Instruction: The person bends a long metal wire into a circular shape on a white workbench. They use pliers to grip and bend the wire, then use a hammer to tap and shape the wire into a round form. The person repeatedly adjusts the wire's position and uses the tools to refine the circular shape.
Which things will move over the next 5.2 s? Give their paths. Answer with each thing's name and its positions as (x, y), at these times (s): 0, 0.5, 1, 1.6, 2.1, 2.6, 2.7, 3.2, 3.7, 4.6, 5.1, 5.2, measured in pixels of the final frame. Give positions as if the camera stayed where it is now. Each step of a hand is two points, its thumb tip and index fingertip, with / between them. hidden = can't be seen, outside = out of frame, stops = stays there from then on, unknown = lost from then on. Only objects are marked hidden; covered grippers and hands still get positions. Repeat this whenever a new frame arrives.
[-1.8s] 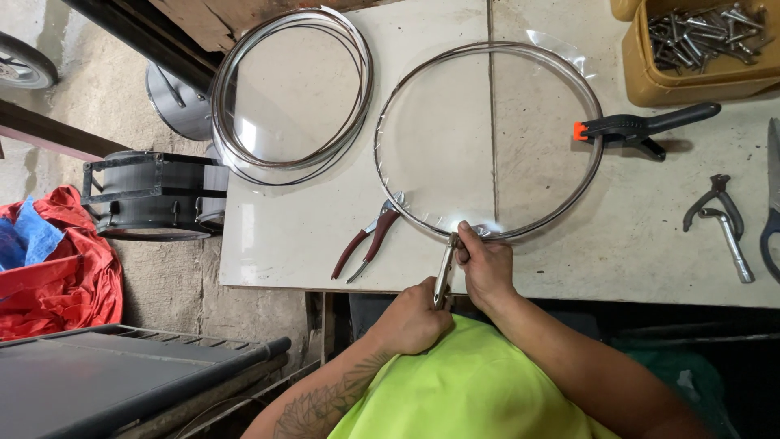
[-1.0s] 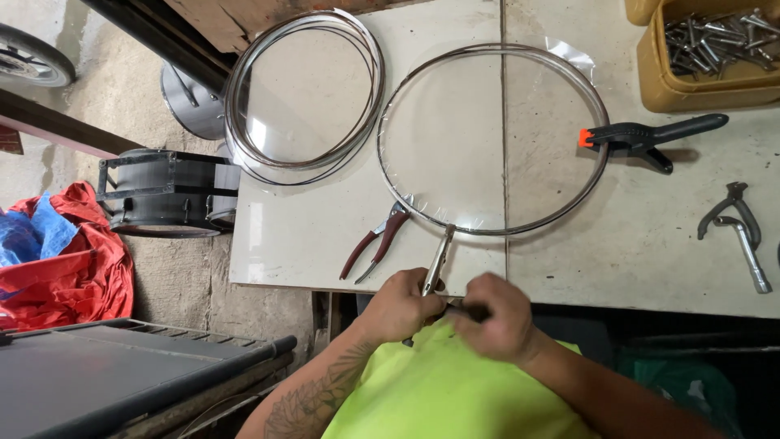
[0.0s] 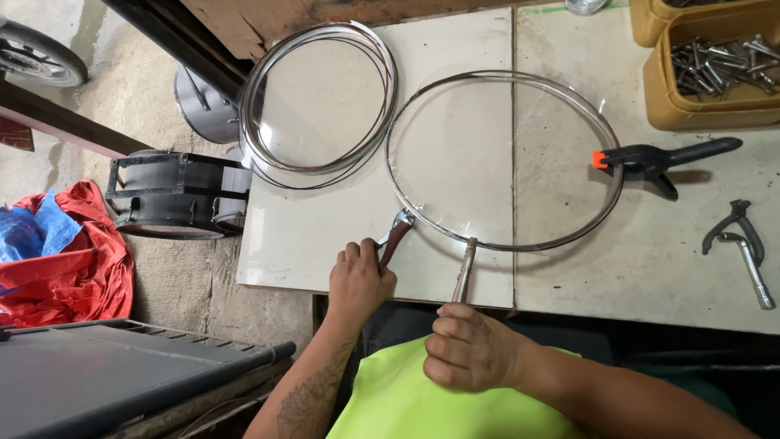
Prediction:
metal hoop with clear film and spring clamp: (503, 160) (503, 158) (500, 160) (515, 165) (515, 165) (517, 163) (518, 163) (519, 164) (520, 163) (512, 158) stops
silver locking pliers: (462, 287) (464, 277) (455, 277) (454, 274) (454, 276) (452, 273) (450, 272) (450, 275) (450, 273) (422, 269) stops
red-handled pliers: (390, 243) (409, 256) (418, 258) (416, 258) (425, 265) (422, 262) (421, 263) (417, 259) (399, 253) (391, 251) stops
left hand: (380, 273)/(370, 255) (411, 280)/(418, 260) (411, 287)/(430, 262) (403, 294)/(404, 299) (416, 296)/(434, 274) (407, 299)/(413, 302) (406, 301)/(408, 307) (400, 300)/(403, 305) (384, 278)/(379, 274) (416, 290)/(414, 309) (419, 293)/(419, 304) (422, 297)/(420, 305)
right hand: (440, 348)/(434, 364) (425, 344)/(425, 360) (420, 338)/(415, 357) (418, 334)/(415, 353) (419, 329)/(418, 352) (416, 327)/(413, 344) (417, 323)/(411, 342) (417, 329)/(413, 344) (408, 332)/(409, 344) (447, 302)/(462, 310) (477, 247)/(485, 245) (480, 244)/(486, 247)

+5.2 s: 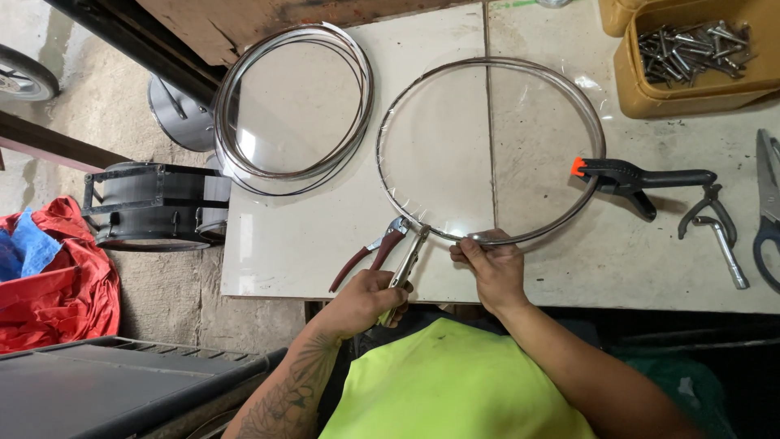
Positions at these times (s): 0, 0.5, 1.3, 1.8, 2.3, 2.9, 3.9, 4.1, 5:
silver locking pliers: (406, 268) (418, 281) (441, 283) (442, 281) (438, 278) (442, 262) (465, 289) (468, 286) (460, 288)
red-handled pliers: (373, 252) (373, 252) (373, 252) (373, 252) (373, 252) (373, 252) (384, 256) (396, 255) (408, 263)
left hand: (408, 297)/(406, 305) (422, 331)/(427, 311) (440, 335)/(448, 314) (447, 327)/(446, 322) (446, 319)/(443, 318) (442, 288)/(437, 308) (395, 280)/(375, 276) (401, 283)/(380, 296) (400, 294)/(416, 288)
right hand: (463, 240)/(470, 243) (465, 230)/(478, 238) (467, 228)/(478, 238) (464, 230)/(477, 239) (460, 235)/(468, 244) (407, 344)/(372, 342) (424, 349)/(436, 377) (426, 346)/(436, 375) (417, 347)/(430, 377)

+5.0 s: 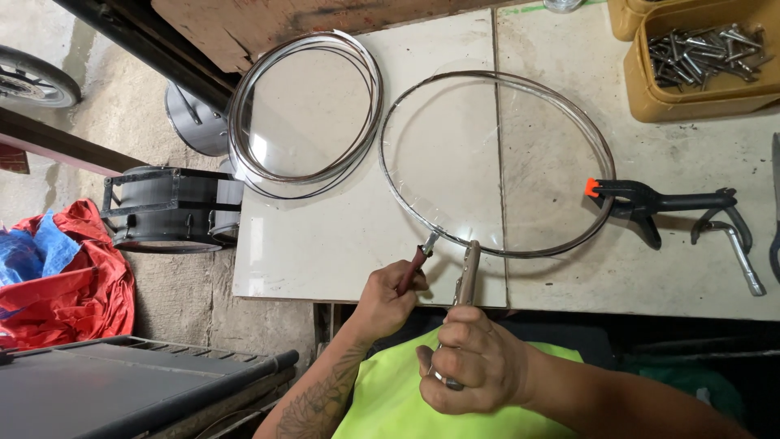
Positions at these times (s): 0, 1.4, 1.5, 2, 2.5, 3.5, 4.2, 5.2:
metal hoop with clear film and spring clamp: (497, 163) (508, 161) (508, 163) (508, 162) (515, 162) (508, 175) stops
silver locking pliers: (466, 289) (456, 279) (456, 279) (456, 278) (452, 276) (463, 298) (449, 291) (447, 282)
red-handled pliers: (416, 265) (418, 262) (420, 266) (428, 270) (427, 268) (407, 269) (403, 264) (387, 255)
left hand: (407, 296)/(424, 289) (406, 305)/(415, 307) (413, 302)/(426, 294) (416, 301)/(432, 298) (413, 310)/(419, 311) (396, 297)/(405, 300) (392, 304)/(386, 305) (372, 286)/(370, 280)
right hand: (423, 347)/(435, 376) (418, 333)/(421, 360) (419, 334)/(421, 360) (418, 332)/(420, 359) (418, 333)/(418, 353) (418, 357)/(435, 386) (409, 347)/(422, 371) (400, 340)/(408, 356)

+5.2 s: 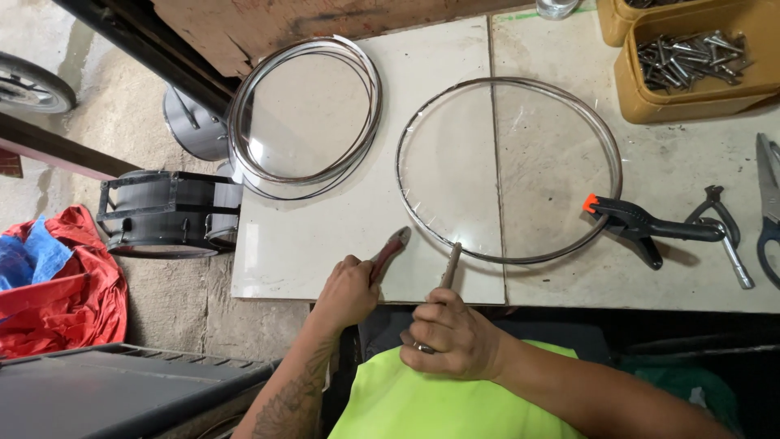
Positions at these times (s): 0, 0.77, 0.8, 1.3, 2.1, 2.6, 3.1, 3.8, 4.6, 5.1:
metal hoop with clear film and spring clamp: (509, 169) (509, 159) (508, 158) (511, 156) (507, 152) (507, 155) (507, 152) (512, 153) (515, 153) (519, 152)
silver locking pliers: (448, 276) (426, 273) (425, 273) (424, 269) (450, 278) (456, 276) (459, 285) (468, 280) stops
left hand: (372, 285)/(370, 280) (420, 290)/(420, 303) (420, 287)/(423, 299) (417, 288)/(428, 291) (444, 335)/(458, 287) (455, 328)/(462, 289) (454, 336)/(460, 286) (462, 329)/(472, 287) (467, 326)/(470, 315) (465, 330)/(467, 321)
right hand: (404, 333)/(411, 349) (441, 320)/(454, 319) (451, 309)/(468, 314) (479, 242)/(484, 243) (481, 231)/(489, 239) (480, 233)/(490, 243) (480, 232)/(490, 242) (489, 230)/(498, 240) (483, 233)/(493, 245) (485, 231)/(491, 243)

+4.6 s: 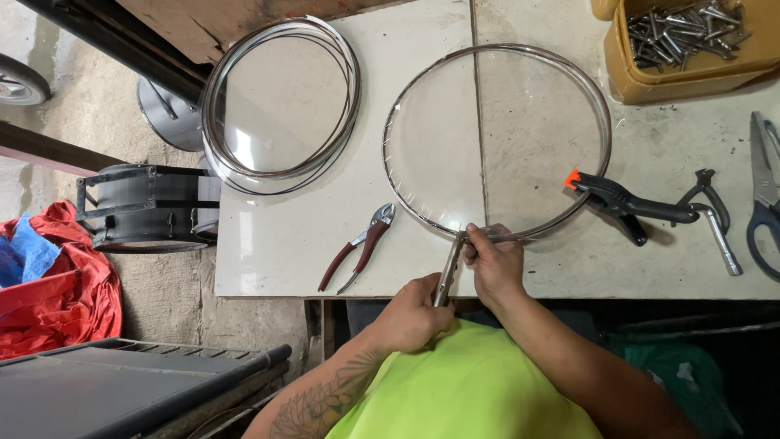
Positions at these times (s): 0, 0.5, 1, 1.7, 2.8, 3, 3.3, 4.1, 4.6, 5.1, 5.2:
silver locking pliers: (448, 272) (446, 272) (443, 271) (447, 272) (430, 266) (406, 265) (370, 260) (423, 274) (430, 274) (446, 273) (445, 272)
left hand: (449, 324)/(453, 312) (446, 329)/(448, 319) (439, 324)/(451, 295) (440, 324)/(451, 271) (423, 294)/(414, 286) (400, 289)/(393, 275) (372, 293)/(376, 274) (390, 307)/(445, 260) (429, 339)/(438, 249) (441, 332)/(453, 249) (443, 331)/(450, 247)
right hand: (467, 225)/(478, 236) (469, 223)/(475, 235) (476, 222)/(479, 232) (478, 222)/(482, 232) (472, 225)/(476, 234) (474, 225)/(477, 233) (479, 224)/(483, 232) (479, 222)/(484, 230) stops

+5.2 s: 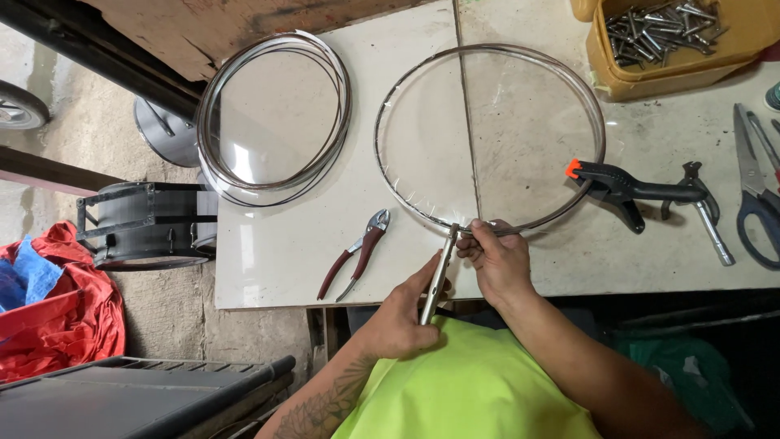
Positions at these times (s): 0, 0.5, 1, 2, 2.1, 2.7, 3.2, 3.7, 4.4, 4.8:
metal hoop with clear film and spring clamp: (490, 139) (490, 141) (492, 140) (488, 137) (488, 138) (477, 146) (472, 145) (477, 144) stops
silver locking pliers: (439, 276) (440, 276) (441, 274) (435, 263) (436, 260) (433, 272) (440, 269) (443, 267) (444, 273) (438, 267)
red-handled pliers: (358, 252) (358, 252) (358, 252) (358, 252) (358, 252) (358, 246) (352, 254) (390, 253) stops
left hand: (438, 334)/(442, 251) (438, 335)/(447, 256) (441, 331)/(447, 257) (445, 303)/(447, 273) (443, 287)/(444, 275) (364, 281)/(342, 253) (369, 270)/(361, 285) (387, 282)/(407, 257) (389, 281)/(413, 259) (384, 286)/(392, 287)
right hand: (473, 221)/(473, 226) (472, 223)/(477, 233) (470, 223)/(476, 233) (423, 335)/(396, 332) (407, 337)/(383, 332) (389, 346)/(383, 358) (402, 324)/(408, 348) (404, 322)/(411, 351) (397, 328)/(411, 360) (394, 322)/(405, 350)

